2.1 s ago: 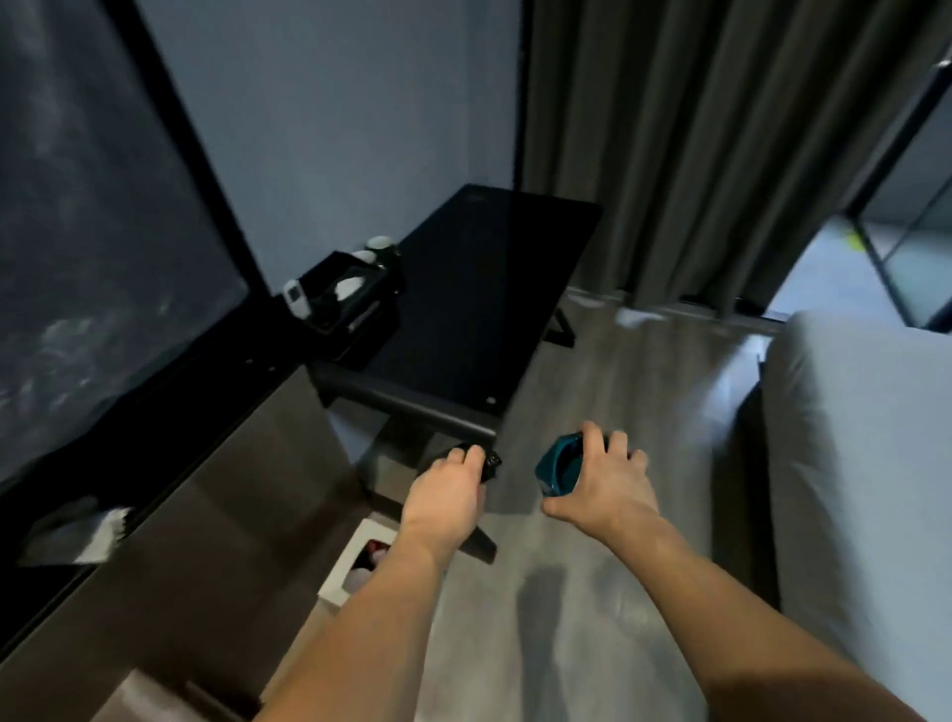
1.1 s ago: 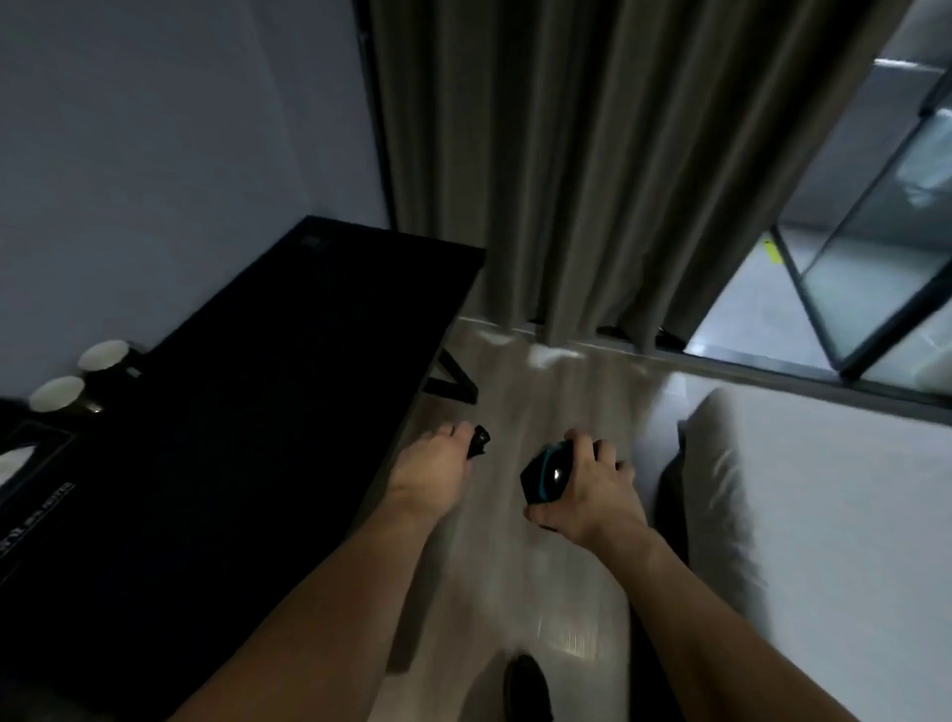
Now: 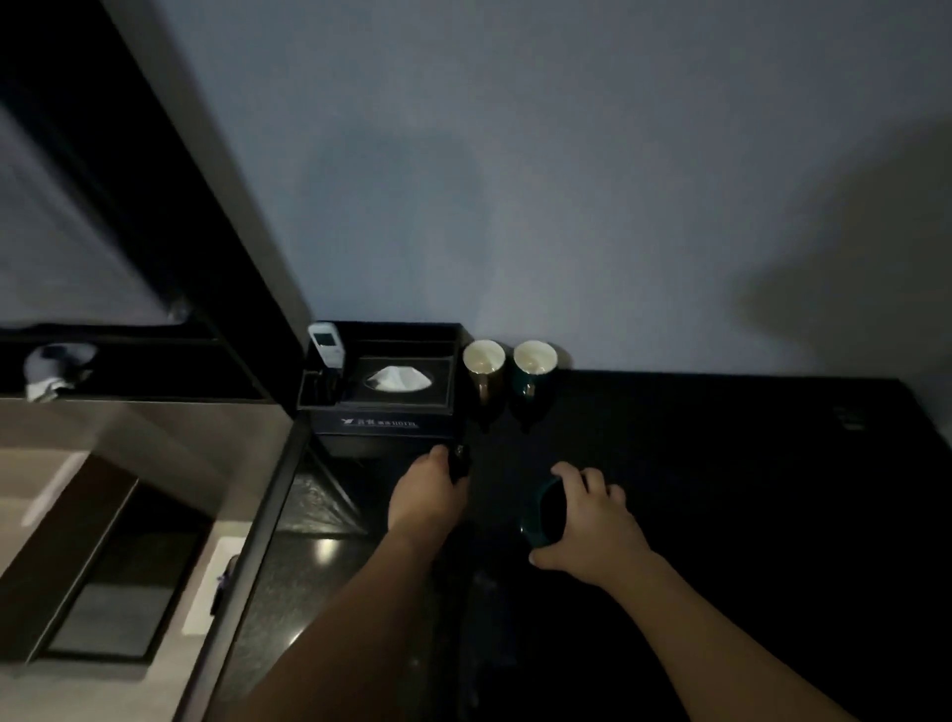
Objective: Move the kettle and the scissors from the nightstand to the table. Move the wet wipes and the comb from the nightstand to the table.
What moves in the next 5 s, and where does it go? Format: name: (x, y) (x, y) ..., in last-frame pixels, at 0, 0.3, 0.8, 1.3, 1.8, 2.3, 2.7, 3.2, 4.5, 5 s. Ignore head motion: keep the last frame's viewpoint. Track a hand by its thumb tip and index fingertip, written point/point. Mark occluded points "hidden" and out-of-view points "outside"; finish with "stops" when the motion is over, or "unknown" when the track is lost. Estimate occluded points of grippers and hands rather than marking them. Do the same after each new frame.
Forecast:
teal glass ashtray: (544, 512) (529, 464) (509, 437) (506, 438) (500, 432) (504, 424) stops
small black lighter: (460, 460) (471, 437) (470, 443) (468, 439) (464, 440) (464, 440) (464, 440) hidden hidden hidden
left hand: (470, 473)/(452, 466) (482, 446)/(468, 441) (478, 444)/(450, 440) (473, 439)/(461, 452) (461, 448)/(459, 452) (459, 458)/(462, 458) (448, 455)/(443, 457) (241, 575)/(209, 553) outside outside
right hand: (530, 555)/(554, 461) (524, 495)/(535, 417) (501, 461)/(518, 397) (495, 463)/(516, 400) (484, 456)/(514, 394) (481, 447)/(533, 405) (503, 443)/(541, 404) (315, 533)/(304, 464) outside outside

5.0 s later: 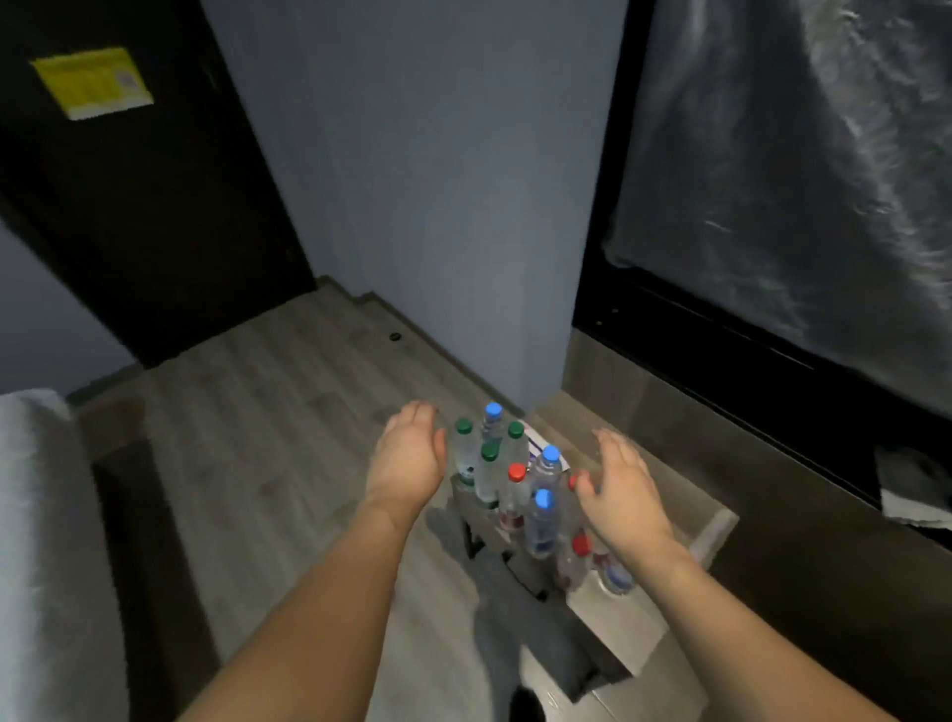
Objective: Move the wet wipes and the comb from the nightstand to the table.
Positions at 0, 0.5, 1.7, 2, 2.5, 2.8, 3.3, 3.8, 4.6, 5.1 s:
blue and white wet wipes pack: (541, 448) (541, 448) (562, 425) (595, 382) (763, 521) outside hidden hidden hidden hidden
black-handled scissors: (587, 506) (587, 506) (607, 450) (662, 429) (873, 642) outside hidden hidden hidden hidden
left hand: (438, 431)/(430, 410) (547, 362)/(557, 347) (567, 411)/(563, 412) (595, 375)/(591, 374) (748, 505)/(763, 511) outside unknown
right hand: (585, 474)/(597, 433) (623, 418)/(634, 410) (617, 457)/(621, 461) (673, 437)/(674, 444) (890, 677)/(878, 685) outside unknown

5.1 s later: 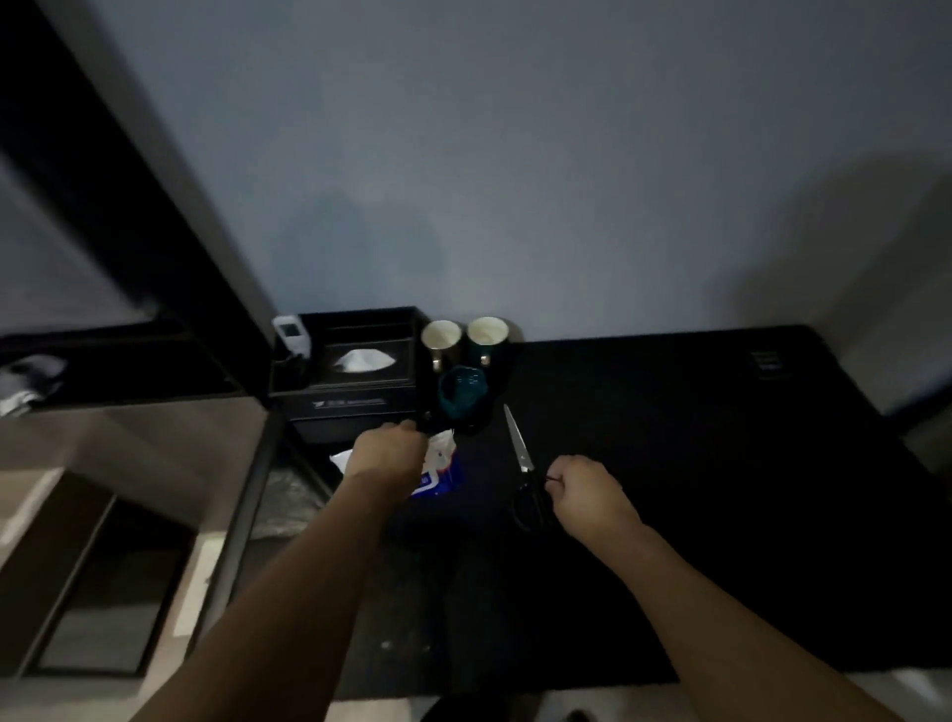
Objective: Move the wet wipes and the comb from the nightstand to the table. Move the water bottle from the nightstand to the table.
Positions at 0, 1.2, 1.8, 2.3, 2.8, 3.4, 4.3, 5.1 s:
blue and white wet wipes pack: (411, 464) (318, 432) (319, 434) stops
black-handled scissors: (527, 472) (424, 445) (413, 436) (400, 428) stops
left hand: (409, 456)/(416, 444) (339, 430)/(304, 414) (336, 434)/(308, 415) (317, 452)/(289, 438) (39, 704)/outside outside outside outside
right hand: (554, 476)/(554, 488) (446, 444)/(443, 439) (413, 448)/(427, 422) (382, 447)/(379, 419) (187, 621)/(153, 578) outside outside outside/(36, 500)

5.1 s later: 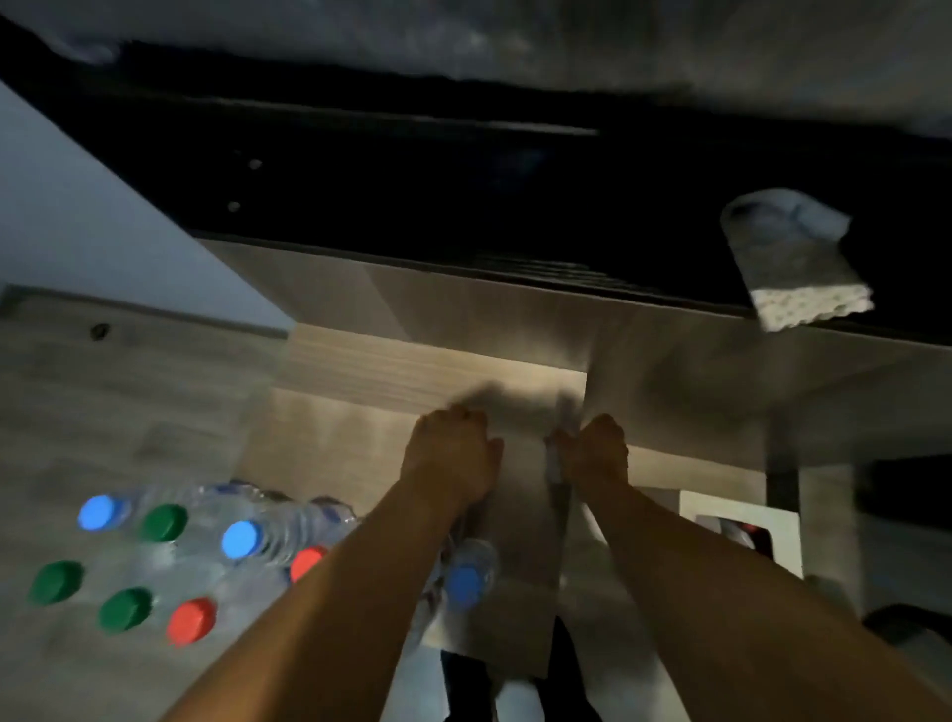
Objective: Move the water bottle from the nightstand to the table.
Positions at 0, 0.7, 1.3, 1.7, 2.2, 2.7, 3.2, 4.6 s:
white plastic comb: (561, 439) (549, 407) (156, 421) (186, 443) (223, 355) outside hidden hidden
blue-capped water bottle: (146, 509) (146, 509) (146, 509) (156, 514) (77, 452) (568, 541) hidden hidden
left hand: (498, 436)/(478, 426) (478, 430)/(466, 414) outside/(9, 503) (123, 545)/(97, 528) outside (568, 589)/(609, 472) unknown
right hand: (551, 430)/(590, 429) (555, 427)/(549, 438) (161, 463)/(123, 473) (166, 475)/(167, 470) (187, 387)/(183, 399) outside unknown

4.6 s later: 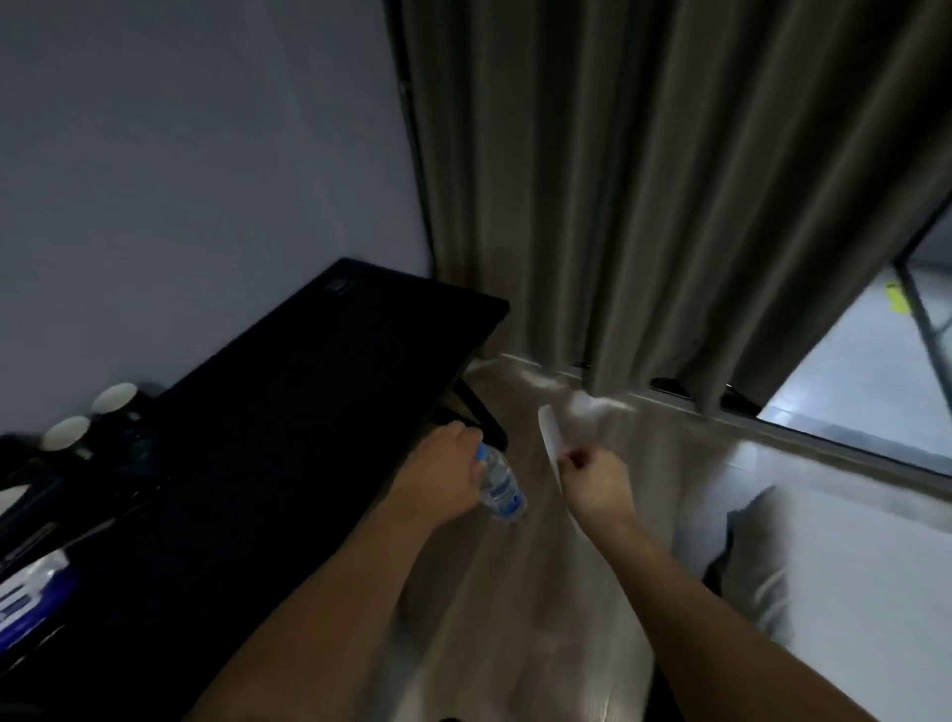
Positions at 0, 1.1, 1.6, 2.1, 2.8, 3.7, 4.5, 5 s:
white plastic comb: (556, 451) (266, 353) (236, 362) (233, 367) (170, 493) (111, 537) (104, 554) (104, 554)
blue-capped water bottle: (498, 482) (196, 361) (145, 358) (141, 356) stops
left hand: (482, 457)/(479, 430) (161, 324)/(147, 318) (118, 334)/(111, 333) (111, 325)/(99, 325) (90, 503)/(86, 514) (29, 587)/(19, 589) outside unknown
right hand: (564, 456)/(556, 466) (271, 342)/(267, 343) (232, 349)/(228, 350) (230, 350)/(224, 351) (170, 460)/(162, 471) (96, 508)/(79, 504) outside unknown

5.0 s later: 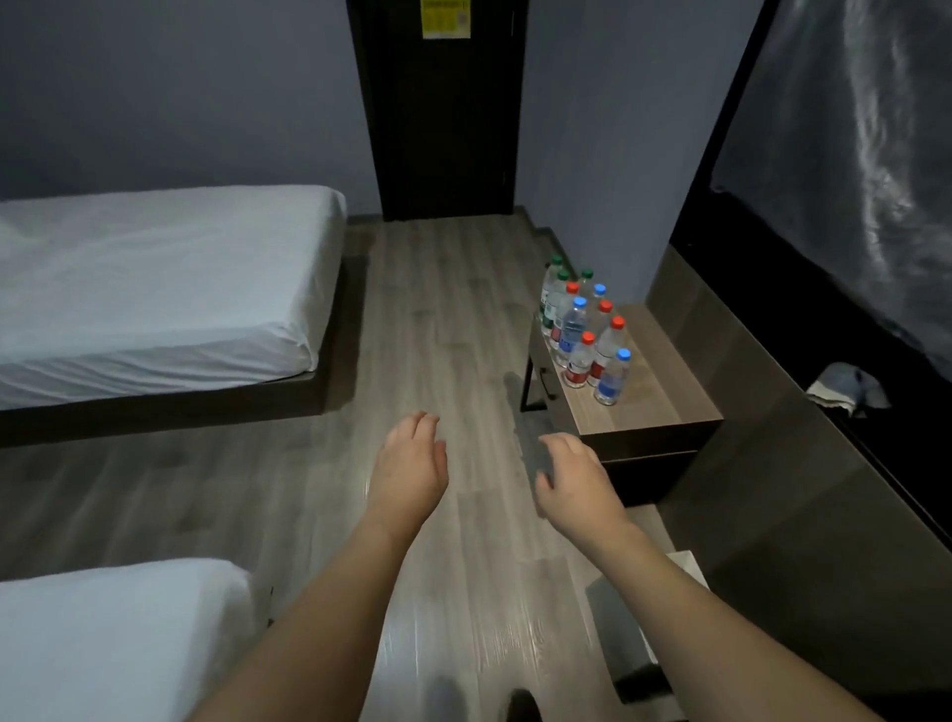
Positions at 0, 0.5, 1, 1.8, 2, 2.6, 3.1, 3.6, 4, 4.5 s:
green-capped water bottle: (550, 284) (550, 284) (550, 284) (555, 282) (554, 291) (613, 205) (666, 244) (641, 454) outside hidden
green-capped water bottle: (585, 287) (585, 287) (585, 287) (580, 282) (578, 287) (625, 218) (649, 268) (519, 484) outside hidden
left hand: (437, 440)/(431, 419) (422, 287)/(419, 278) (492, 222)/(496, 220) (563, 255)/(569, 253) (559, 262)/(565, 264) (611, 181)/(627, 172) (677, 197)/(709, 199) (654, 399)/(705, 404) outside unknown
right hand: (541, 470)/(542, 434) (499, 308)/(502, 293) (557, 255)/(565, 250) (586, 268)/(593, 266) (585, 273)/(587, 274) (638, 193)/(650, 196) (671, 229)/(683, 238) (544, 436)/(553, 471) outside unknown

